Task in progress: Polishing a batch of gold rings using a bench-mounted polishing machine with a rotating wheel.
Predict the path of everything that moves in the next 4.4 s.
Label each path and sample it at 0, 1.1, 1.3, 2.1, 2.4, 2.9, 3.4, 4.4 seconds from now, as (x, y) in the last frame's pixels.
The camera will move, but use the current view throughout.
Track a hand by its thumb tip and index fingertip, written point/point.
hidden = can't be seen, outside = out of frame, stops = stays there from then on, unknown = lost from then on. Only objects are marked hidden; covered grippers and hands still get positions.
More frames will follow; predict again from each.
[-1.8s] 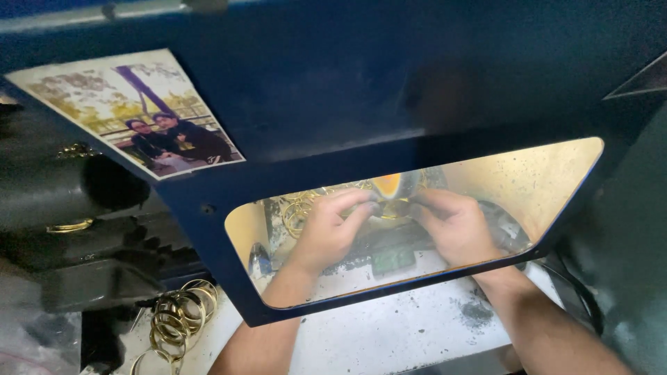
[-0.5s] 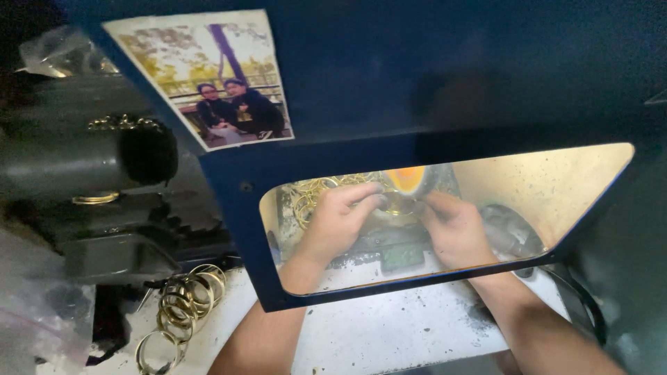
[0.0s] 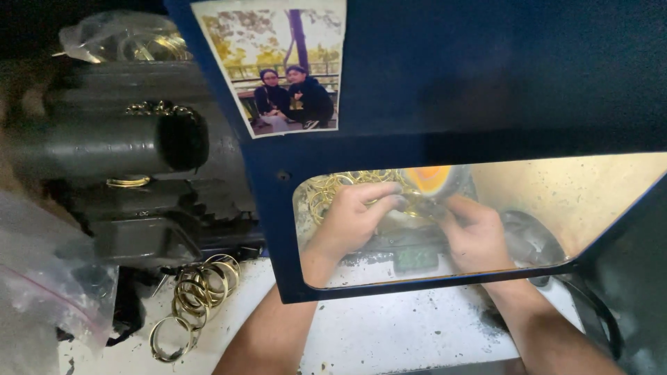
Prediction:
gold bangle: (417, 206) (424, 213) (426, 212) (419, 209) (417, 209) (427, 209) (421, 207) (409, 278)
left hand: (400, 197)/(407, 186) (411, 206)/(414, 197) (411, 208)/(418, 201) (403, 200)/(416, 193) (401, 201)/(413, 193) (409, 202)/(415, 190) (402, 196)/(407, 184) (406, 281)/(412, 268)
right hand: (431, 206)/(422, 213) (437, 201)/(431, 195) (441, 208)/(435, 201) (435, 201)/(428, 213) (433, 198)/(425, 209) (445, 200)/(433, 205) (440, 200)/(427, 204) (425, 305)/(442, 304)

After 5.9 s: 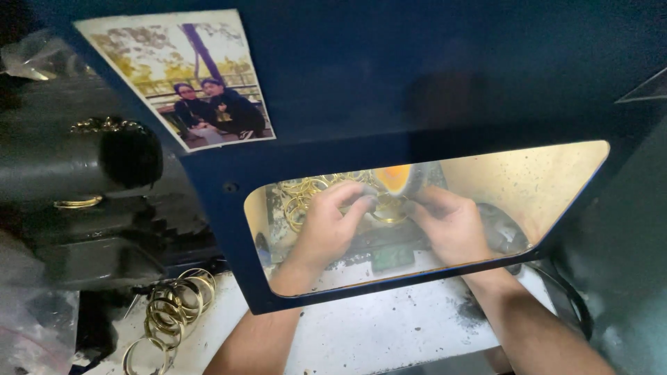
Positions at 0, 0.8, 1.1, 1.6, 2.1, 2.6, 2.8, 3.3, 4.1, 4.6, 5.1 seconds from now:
gold bangle: (389, 210) (389, 207) (386, 207) (389, 273) (388, 273) (389, 214) (387, 211) (387, 212) (386, 213) (385, 213) (387, 219)
left hand: (373, 197)/(379, 196) (376, 198)/(381, 196) (371, 199)/(376, 194) (384, 272)/(395, 250) (381, 271)/(394, 249) (378, 206)/(373, 189) (377, 208)/(379, 202) (377, 212)/(382, 209) (376, 219)/(376, 218) (375, 218)/(378, 217) (371, 221)/(387, 203)
right hand: (405, 207)/(399, 197) (399, 206)/(387, 197) (405, 210)/(394, 205) (402, 297)/(413, 301) (402, 297)/(404, 301) (393, 236)/(399, 225) (395, 230)/(399, 223) (394, 232)/(392, 224) (391, 237)/(388, 232) (394, 237)/(388, 232) (405, 224)/(396, 219)

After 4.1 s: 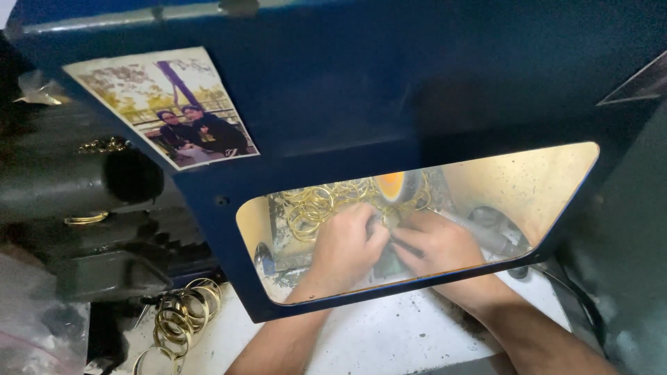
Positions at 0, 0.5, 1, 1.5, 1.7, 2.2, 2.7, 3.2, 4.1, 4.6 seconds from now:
left hand: (377, 225)/(377, 224) (376, 224)/(379, 223) (372, 227)/(387, 209) (381, 223)/(382, 211) (382, 221)/(385, 209) (377, 221)/(385, 222) (379, 225)/(385, 226) (380, 224)/(386, 217) (384, 223)/(382, 214) (384, 228)/(380, 215)
right hand: (394, 242)/(390, 237) (396, 243)/(391, 238) (407, 230)/(397, 224) (390, 242)/(408, 205) (391, 232)/(400, 210) (395, 227)/(397, 218) (394, 228)/(401, 224) (400, 229)/(404, 219) (394, 235)/(398, 213) (396, 231)/(402, 209)

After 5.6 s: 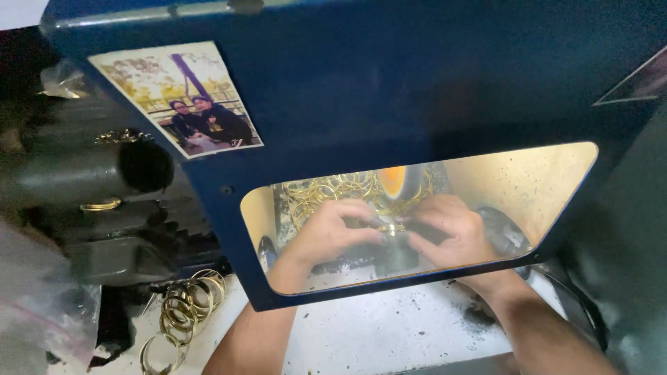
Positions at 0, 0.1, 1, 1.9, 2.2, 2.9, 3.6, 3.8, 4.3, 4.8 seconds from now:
gold bangle: (390, 228) (390, 229) (170, 362) (163, 328) stops
gold bangle: hidden hidden hidden (351, 201) (352, 203) (392, 219) (392, 214) (395, 209) (396, 207) (394, 214)
left hand: (390, 237)/(384, 232) (389, 235)/(384, 230) (205, 343)/(198, 340) (359, 220)/(354, 209) (357, 219)/(355, 212) (389, 230)/(391, 222) (381, 211)/(386, 202) (383, 203)/(390, 198) (382, 201)/(390, 198) (382, 212)/(389, 204)
right hand: (398, 231)/(408, 223) (401, 231)/(405, 225) (395, 241)/(383, 231) (404, 219)/(403, 210) (403, 218)/(403, 211) (401, 226)/(397, 215) (411, 212)/(403, 203) (410, 208)/(400, 198) (409, 208)/(397, 192) (405, 213)/(394, 202)

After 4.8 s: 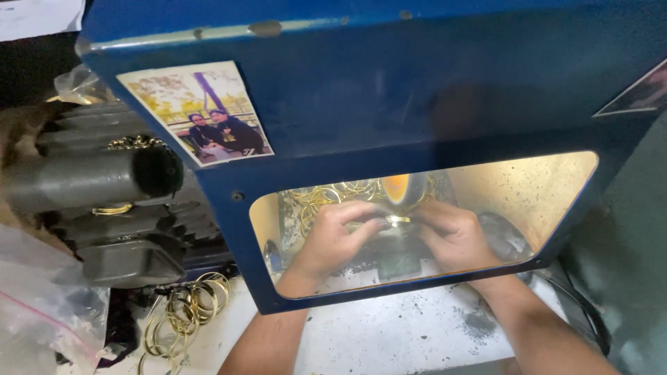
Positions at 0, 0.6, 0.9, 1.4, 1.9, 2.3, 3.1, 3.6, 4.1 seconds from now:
gold bangle: (396, 220) (398, 212) (397, 213) (395, 232) (397, 223) (390, 214) (351, 212) stops
green polishing compound bar: (398, 266) (398, 266) (398, 266) (398, 266) (398, 266) (398, 266) (392, 254) (393, 222) (390, 272)
left hand: (384, 218)/(392, 210) (381, 205)/(387, 204) (380, 204)/(383, 201) (378, 230)/(383, 216) (386, 222)/(390, 209) (380, 205)/(382, 205) (368, 223)/(367, 211) (368, 222)/(367, 205) (363, 217)/(366, 202)
right hand: (407, 219)/(396, 208) (414, 211)/(402, 201) (407, 211)/(398, 204) (409, 217)/(400, 218) (399, 217)/(394, 210) (403, 210)/(395, 203) (385, 265)/(372, 236) (395, 219)/(392, 206) (396, 263)/(394, 235)

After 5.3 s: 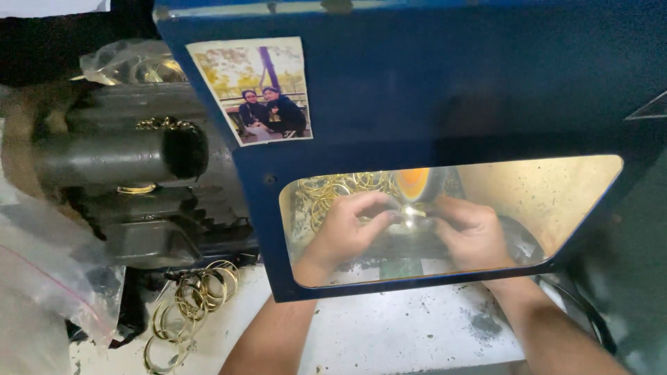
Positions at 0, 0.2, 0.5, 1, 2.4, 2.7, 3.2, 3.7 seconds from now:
left hand: (398, 213)/(402, 203) (396, 215)/(403, 207) (392, 201)/(398, 196) (392, 199)/(398, 195) (390, 205)/(392, 200) (397, 227)/(401, 210) (399, 215)/(400, 206) (400, 207)/(401, 202)

